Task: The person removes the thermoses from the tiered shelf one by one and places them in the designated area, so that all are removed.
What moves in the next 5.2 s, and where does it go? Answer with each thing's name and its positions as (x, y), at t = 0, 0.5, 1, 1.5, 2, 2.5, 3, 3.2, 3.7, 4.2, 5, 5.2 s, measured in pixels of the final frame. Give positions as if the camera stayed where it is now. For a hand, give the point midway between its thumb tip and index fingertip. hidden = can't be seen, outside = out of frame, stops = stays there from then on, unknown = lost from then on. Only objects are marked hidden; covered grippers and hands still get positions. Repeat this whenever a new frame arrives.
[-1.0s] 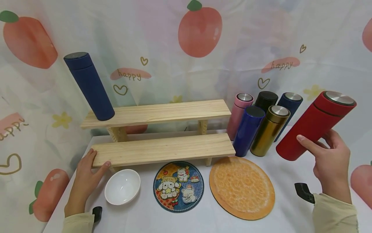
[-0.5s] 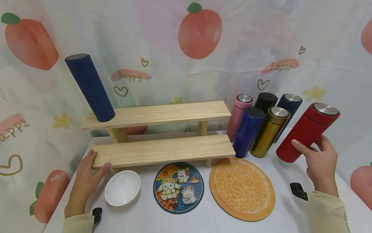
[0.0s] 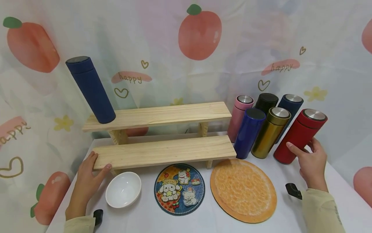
right hand: (302, 137) (300, 135) (297, 133) (309, 129) (319, 113) (283, 109) (247, 110) (234, 113) (209, 114) (188, 115) (156, 110) (149, 109)

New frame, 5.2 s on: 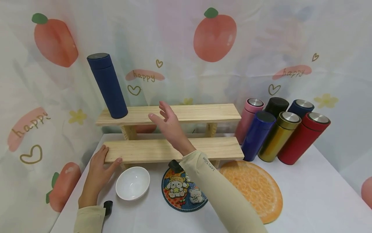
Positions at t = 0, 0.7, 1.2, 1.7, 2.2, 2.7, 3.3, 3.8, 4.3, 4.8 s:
navy thermos with dark lid top: (108, 86) (108, 86) (108, 86) (108, 86) (108, 86) (108, 86) (106, 85) (107, 87) (110, 92) (120, 98)
right hand: (162, 107) (142, 99) (134, 97) (129, 100) (129, 101) (126, 97) (119, 89) (119, 92) (121, 98) (132, 104)

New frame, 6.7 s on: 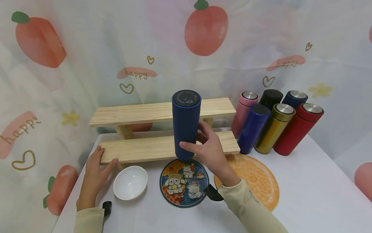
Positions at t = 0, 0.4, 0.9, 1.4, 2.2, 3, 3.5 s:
navy thermos with dark lid top: (186, 126) (199, 129) (231, 127) (261, 123) (295, 133) (288, 144) (288, 147)
right hand: (192, 131) (206, 134) (235, 132) (263, 126) (296, 132) (291, 142) (290, 145)

